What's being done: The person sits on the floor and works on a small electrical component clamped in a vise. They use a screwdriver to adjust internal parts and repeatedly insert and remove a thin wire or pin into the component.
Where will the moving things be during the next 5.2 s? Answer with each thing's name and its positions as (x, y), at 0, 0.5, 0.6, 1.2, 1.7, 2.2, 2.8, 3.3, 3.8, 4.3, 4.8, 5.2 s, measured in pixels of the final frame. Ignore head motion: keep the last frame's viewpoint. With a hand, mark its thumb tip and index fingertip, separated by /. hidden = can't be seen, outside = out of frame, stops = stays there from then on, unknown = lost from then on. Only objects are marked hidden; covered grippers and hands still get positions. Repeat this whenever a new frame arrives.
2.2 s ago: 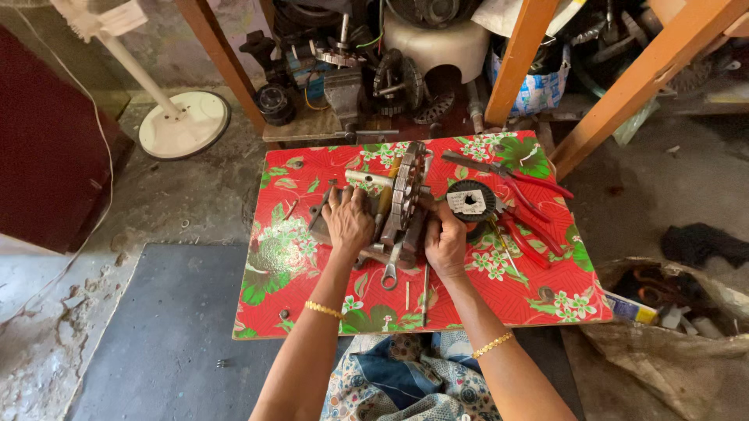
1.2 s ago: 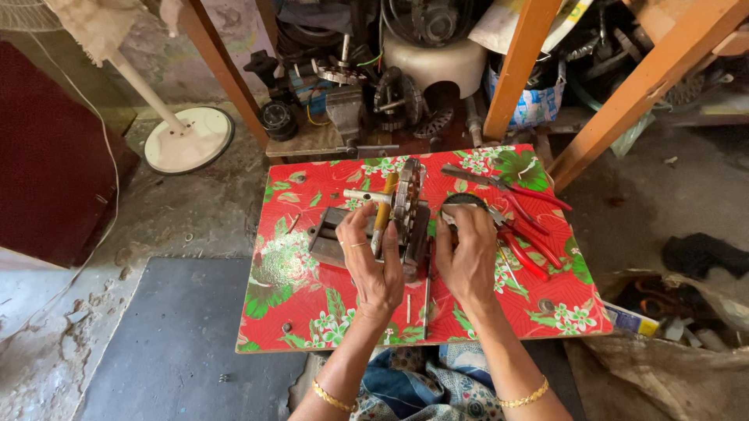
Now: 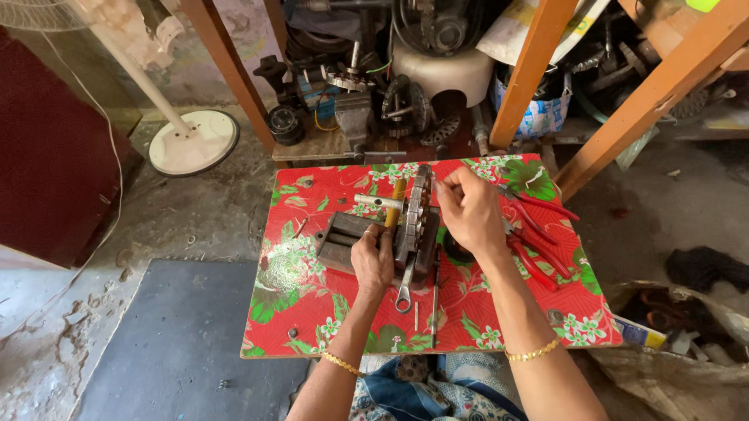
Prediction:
thin copper wire: (434, 180) (413, 179) (408, 180) (413, 197) (416, 214) (412, 217) (402, 225) (430, 184) (428, 189) (425, 195) (432, 189) (436, 190)
left hand: (386, 230)/(385, 231) (384, 230)/(383, 230) (384, 231)/(384, 231) (385, 228)/(384, 230) (386, 228)/(386, 231) (387, 228)/(386, 232) (387, 228)/(388, 232) (426, 199)/(422, 173) (412, 179)/(406, 181) (418, 191)/(413, 192) (425, 178)/(415, 182) (430, 181)/(422, 181)
right hand: (438, 184)/(448, 192) (416, 180)/(427, 192) (411, 182)/(426, 189) (402, 186)/(406, 193) (424, 213)/(427, 207) (416, 218)/(421, 215) (407, 227)/(410, 225) (437, 183)/(439, 190) (445, 197)/(439, 206) (430, 206)/(430, 193) (434, 202)/(441, 205) (439, 205)/(443, 206)

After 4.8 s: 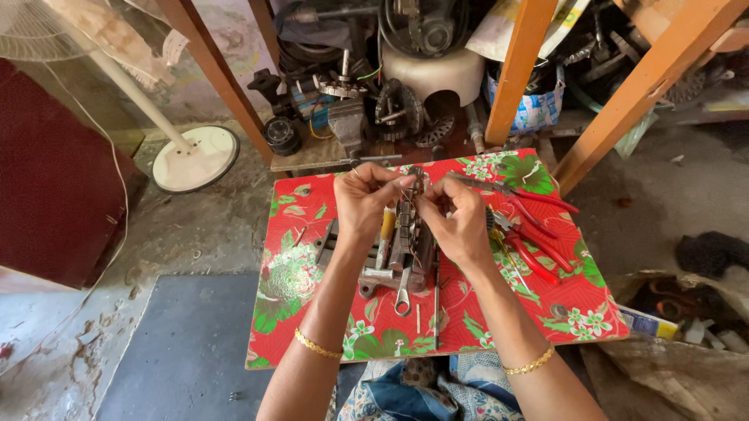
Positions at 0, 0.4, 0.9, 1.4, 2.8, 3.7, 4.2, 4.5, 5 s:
thin copper wire: (418, 187) (422, 188) (405, 190) (400, 218) (453, 202) (431, 183) (413, 185) (414, 184) (404, 211)
left hand: (410, 177)/(401, 182) (415, 179)/(408, 181) (381, 175)/(376, 181) (377, 206)/(377, 207) (390, 199)/(389, 188) (438, 171)/(432, 170) (401, 164)/(393, 169) (400, 167)/(392, 171) (393, 212)/(384, 210)
right hand: (421, 200)/(428, 203) (426, 204)/(431, 204) (425, 206)/(426, 206) (396, 243)/(413, 226) (476, 202)/(481, 212) (423, 196)/(425, 199) (425, 202)/(426, 200) (424, 203)/(426, 203) (418, 214)/(427, 216)

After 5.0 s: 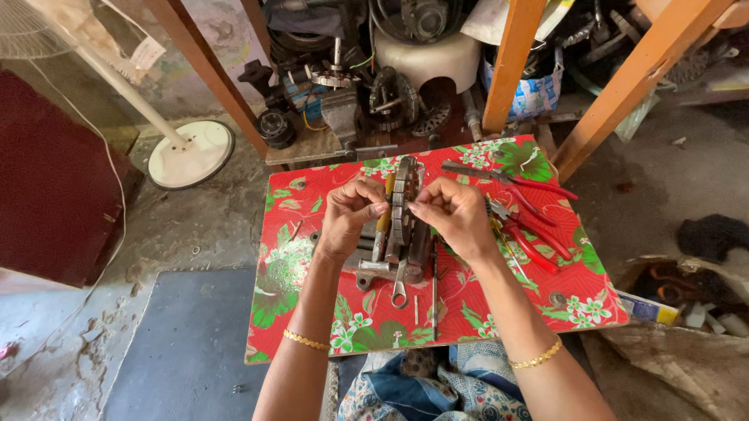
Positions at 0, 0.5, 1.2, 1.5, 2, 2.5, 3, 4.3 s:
thin copper wire: (399, 206) (416, 208) (463, 194) (456, 188) (425, 181) (411, 181) (407, 180) hidden
left hand: (387, 208)/(378, 206) (389, 205)/(387, 204) (440, 208)/(446, 189) (440, 187)/(437, 181) (436, 164)/(429, 163) (401, 159)/(393, 165) (396, 161)/(387, 165) (415, 191)/(396, 181)
right hand: (414, 209)/(423, 210) (438, 210)/(443, 215) (478, 196)/(484, 198) (465, 198)/(474, 194) (424, 199)/(421, 198) (419, 199)/(424, 204) (419, 202)/(421, 204) (455, 248)/(462, 257)

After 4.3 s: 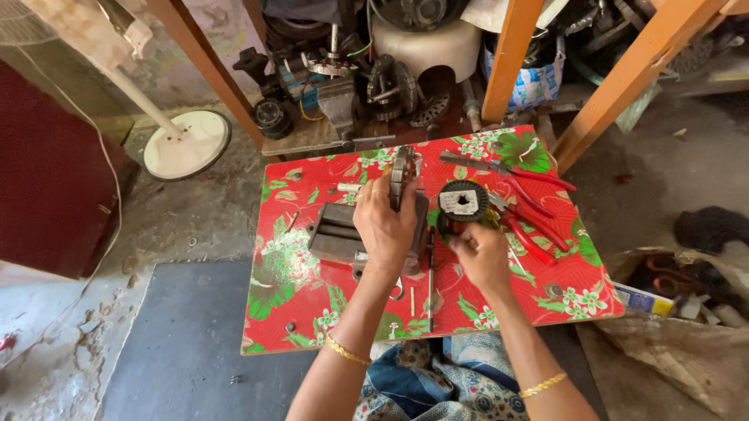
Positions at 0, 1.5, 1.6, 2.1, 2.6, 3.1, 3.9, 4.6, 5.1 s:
yellow-handled screwdriver: hidden (513, 212) (505, 212) (498, 207) (492, 211) (489, 207) (490, 194) (500, 200) (501, 201)
right hand: (453, 239)/(459, 247) (473, 200)/(477, 192) (463, 199)/(469, 193) (452, 194)/(456, 190) (447, 200)/(452, 196) (441, 197)/(448, 193) (443, 189)/(449, 189) (459, 191)/(465, 188) (454, 192)/(460, 189)

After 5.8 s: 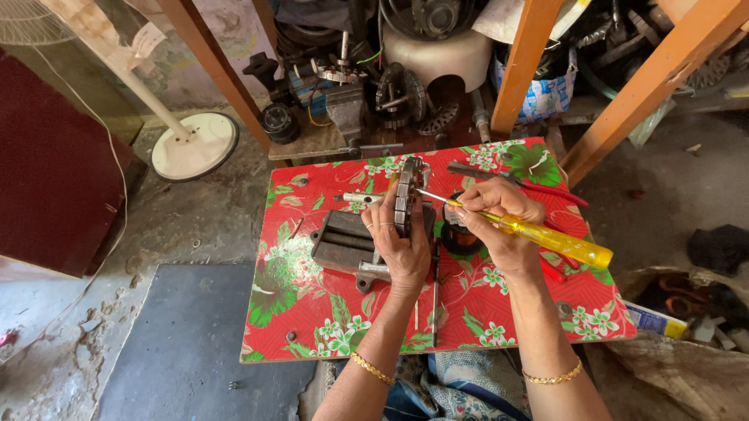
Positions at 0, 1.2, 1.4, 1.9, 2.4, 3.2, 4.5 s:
yellow-handled screwdriver: (513, 225) (512, 232) (513, 240) (517, 216) (499, 181) (522, 233) (513, 227)
right hand: (462, 210)/(467, 206) (449, 213)/(458, 212) (450, 216)/(459, 216) (463, 200)/(469, 199) (457, 196)/(468, 194) (482, 214)/(487, 214) (466, 202)/(475, 210)

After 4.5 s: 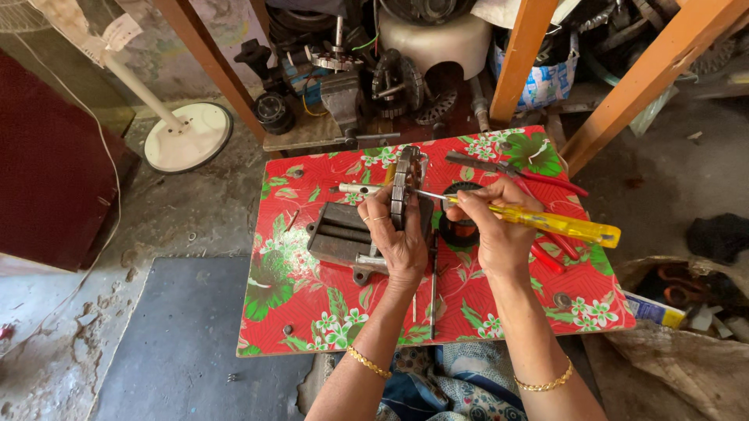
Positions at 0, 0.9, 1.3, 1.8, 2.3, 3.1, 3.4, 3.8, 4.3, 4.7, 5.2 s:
yellow-handled screwdriver: (515, 214) (553, 217) (502, 215) (472, 239) stops
left hand: (412, 197)/(395, 187) (413, 201)/(391, 188) (412, 199)/(391, 186) (412, 199)/(393, 184) (398, 212)/(384, 179) (395, 203)/(394, 182) stops
right hand: (465, 193)/(475, 200) (514, 193)/(521, 199) (490, 199)/(486, 187) (499, 188)/(495, 162) (427, 199)/(427, 190) (413, 209)/(415, 196) (415, 210)/(416, 198) (424, 200)/(426, 199) (421, 192)/(423, 197) (421, 194)/(423, 196) (423, 192)/(423, 189)

